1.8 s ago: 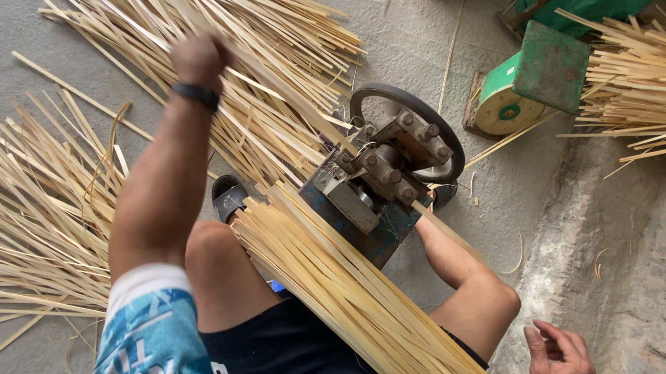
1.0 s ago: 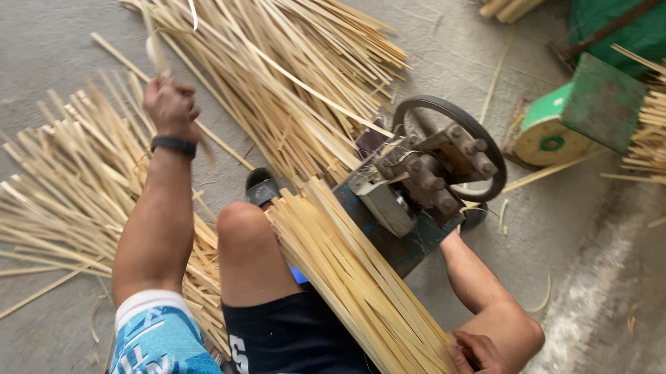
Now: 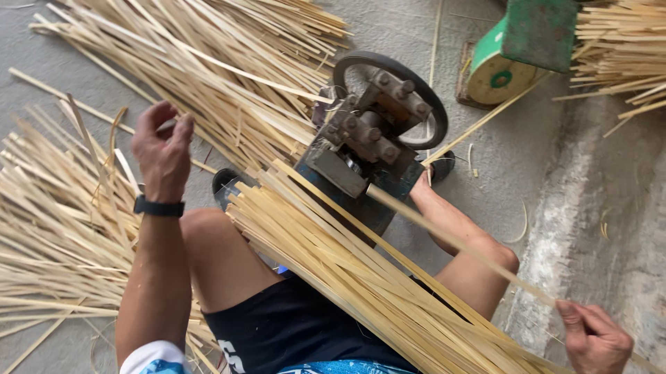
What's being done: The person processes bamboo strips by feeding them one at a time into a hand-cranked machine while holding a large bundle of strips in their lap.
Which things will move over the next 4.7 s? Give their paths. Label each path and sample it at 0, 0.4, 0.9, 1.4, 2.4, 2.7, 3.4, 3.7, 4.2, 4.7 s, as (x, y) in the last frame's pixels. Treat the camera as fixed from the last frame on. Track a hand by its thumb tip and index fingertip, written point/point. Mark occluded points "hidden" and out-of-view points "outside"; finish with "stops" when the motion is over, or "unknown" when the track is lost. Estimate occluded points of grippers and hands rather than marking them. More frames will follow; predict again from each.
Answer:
thin bamboo strip: (499, 270) (528, 264) (466, 230) hidden hidden hidden hidden hidden hidden hidden
thin bamboo strip: (395, 255) (395, 255) (395, 255) (396, 259) (508, 259) (444, 214) hidden hidden hidden hidden
thin bamboo strip: hidden hidden hidden hidden hidden hidden (505, 273) (534, 270) (503, 258) (408, 182)
left hand: (188, 116)/(171, 105) (285, 93)/(283, 87) (282, 92)/(297, 85) (227, 79)/(235, 84) (280, 87)/(280, 88) (281, 87)/(283, 87) (288, 92)/(284, 88) (286, 91)/(283, 88) (283, 90)/(287, 93) (290, 91)/(291, 91)
right hand: (560, 301)/(564, 304) (543, 273)/(551, 275) (504, 256)/(510, 253) (409, 267)/(413, 265) (477, 237)/(483, 234) (492, 257)/(510, 252) (523, 289)/(528, 277) (540, 280)/(554, 277) (487, 248)/(496, 240) (427, 305)/(426, 292)

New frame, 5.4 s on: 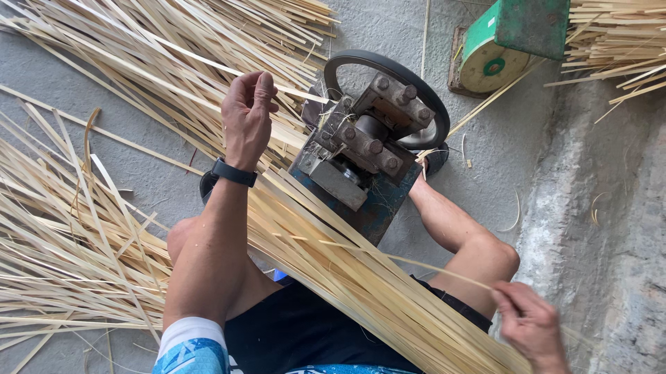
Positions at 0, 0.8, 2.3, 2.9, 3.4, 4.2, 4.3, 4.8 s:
thin bamboo strip: (453, 274) (533, 264) hidden hidden hidden hidden hidden hidden
thin bamboo strip: hidden hidden (539, 268) (479, 234) hidden hidden hidden hidden
thin bamboo strip: hidden hidden (425, 266) (425, 266) (426, 262) (538, 268) (529, 264) (404, 178)
left hand: (270, 79)/(271, 80) (273, 84)/(272, 81) (285, 85)/(281, 81) (278, 85)/(283, 84) (281, 82)/(285, 82) (282, 83)/(283, 82) (283, 83)/(285, 83) (255, 69)/(240, 62)
right hand: (495, 292)/(493, 285) (576, 284)/(582, 292) (566, 279)/(570, 288) (508, 253)/(513, 249) (426, 264)/(426, 257) (557, 279)/(568, 286) (552, 277)/(562, 282) (429, 257)/(434, 244)

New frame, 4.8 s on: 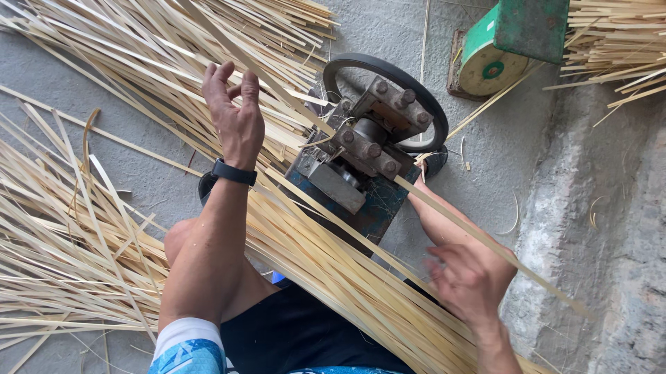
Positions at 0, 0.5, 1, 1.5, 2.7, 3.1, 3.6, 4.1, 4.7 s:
thin bamboo strip: (401, 182) (269, 93) (213, 88) (157, 75) (178, 55) (193, 67) (195, 68) (206, 62) (226, 62)
thin bamboo strip: (401, 268) (412, 278) (495, 285) (497, 261) (470, 234) (409, 182) hidden hidden hidden
thin bamboo strip: hidden hidden hidden hidden hidden hidden (509, 273) (514, 263) (411, 184)
thin bamboo strip: hidden hidden hidden hidden hidden hidden (398, 283) (398, 283) (422, 273)
left hand: (253, 76)/(238, 69) (297, 90)/(292, 98) (248, 84)/(231, 74) (179, 74)/(184, 56) (214, 67)/(228, 74) (217, 67)/(233, 75) (220, 69)/(233, 77) (235, 71)/(246, 80) (246, 72)/(261, 83)
right hand: (427, 260)/(431, 247) (409, 282)/(410, 274) (524, 302)/(525, 298) (532, 285)/(542, 289) (489, 248)/(494, 241) (412, 273)/(418, 262) (519, 283)/(523, 278) (465, 229)/(469, 215) (431, 281)/(432, 276)

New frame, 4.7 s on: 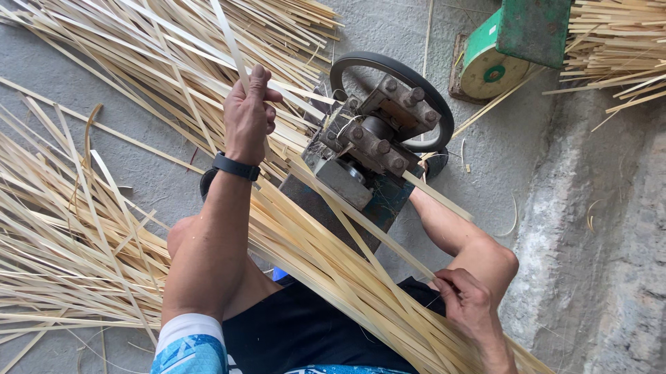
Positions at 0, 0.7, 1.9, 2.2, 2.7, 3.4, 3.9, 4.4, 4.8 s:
thin bamboo strip: (237, 57) (236, 55) (257, 58) (258, 58) (258, 58) (269, 59) (262, 59) (262, 59) (268, 61)
thin bamboo strip: (427, 272) (535, 272) hidden hidden hidden hidden hidden hidden hidden
thin bamboo strip: hidden (420, 275) (428, 270) (488, 288) (516, 270) (418, 188) hidden hidden hidden
thin bamboo strip: hidden hidden hidden (423, 279) (423, 279) (423, 279) (491, 285) (515, 286) (471, 234)
left hand: (257, 68)/(270, 79) (259, 69)/(271, 79) (282, 76)/(292, 86) (282, 75)/(290, 85) (288, 78)/(293, 83) (295, 82)/(302, 88) (289, 78)/(296, 83) (288, 78)/(294, 84) (294, 83)/(299, 86)
right hand: (435, 281)/(436, 275) (550, 277)/(555, 283) (437, 274)/(438, 267) (495, 291)/(494, 284) (460, 239)/(471, 224) (437, 266)/(448, 252) (502, 294)/(503, 285) (527, 289)/(531, 295) (483, 249)/(488, 237)

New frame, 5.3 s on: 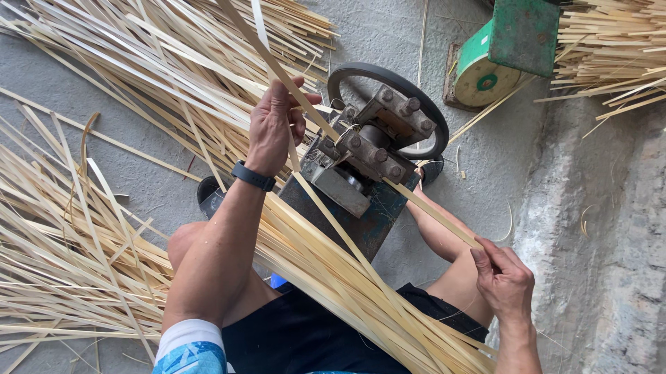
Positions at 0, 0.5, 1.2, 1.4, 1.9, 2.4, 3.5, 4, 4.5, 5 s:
thin bamboo strip: (268, 57) (237, 60) (214, 49) (220, 50) (224, 52) (233, 54) (239, 37) (240, 42) (240, 43) (243, 49)
thin bamboo strip: (338, 138) (267, 93) (222, 76) (228, 77) (223, 70) (232, 71) (234, 53) (234, 54) (234, 54) (238, 59)
thin bamboo strip: (383, 288) (385, 286) (397, 281) (460, 270) (524, 267) (520, 258) hidden hidden hidden hidden
thin bamboo strip: hidden hidden hidden hidden hidden hidden (389, 244) (478, 229) (457, 217) (428, 201)
left hand: (275, 85)/(304, 83) (261, 76)/(279, 77) (227, 70)/(252, 68) (230, 71)/(253, 67) (237, 70)/(255, 75) (243, 75)/(264, 80) (268, 70)/(275, 89) (268, 69)/(276, 86) (273, 73)/(281, 84) (269, 75)/(277, 91)
right hand: (473, 249)/(480, 237) (386, 293)/(389, 284) (428, 311)/(430, 304) (497, 302)/(496, 285) (516, 266)/(528, 272) (445, 234)/(460, 217) (371, 167)/(376, 161) (361, 154)/(366, 150) (418, 192)/(422, 189) (485, 250)/(491, 247)

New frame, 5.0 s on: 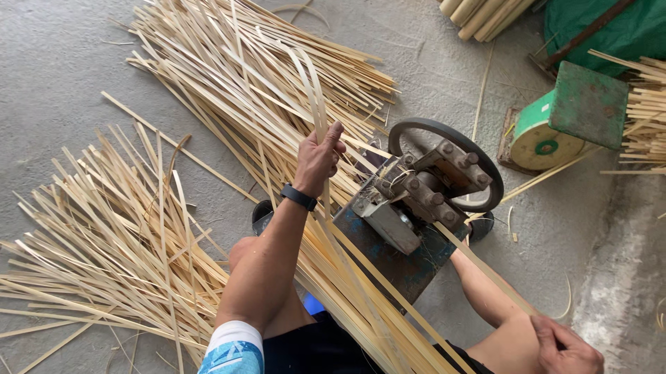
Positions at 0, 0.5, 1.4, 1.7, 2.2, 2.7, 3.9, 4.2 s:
large bundle of bamboo strips: (369, 322) (369, 322) (369, 322) (394, 332) (411, 319) (440, 317) (445, 323) (445, 323)
thin bamboo strip: (421, 322) (464, 312) (504, 272) (504, 272) hidden hidden hidden hidden
thin bamboo strip: hidden hidden hidden hidden hidden (459, 317) (559, 319) (467, 240)
right hand: (537, 321)/(543, 319) (487, 342)/(484, 338) (443, 325)/(447, 307) (421, 352)/(435, 320) outside/(423, 313) (460, 327)/(462, 310) (485, 298)/(503, 285) (454, 316)/(457, 311)

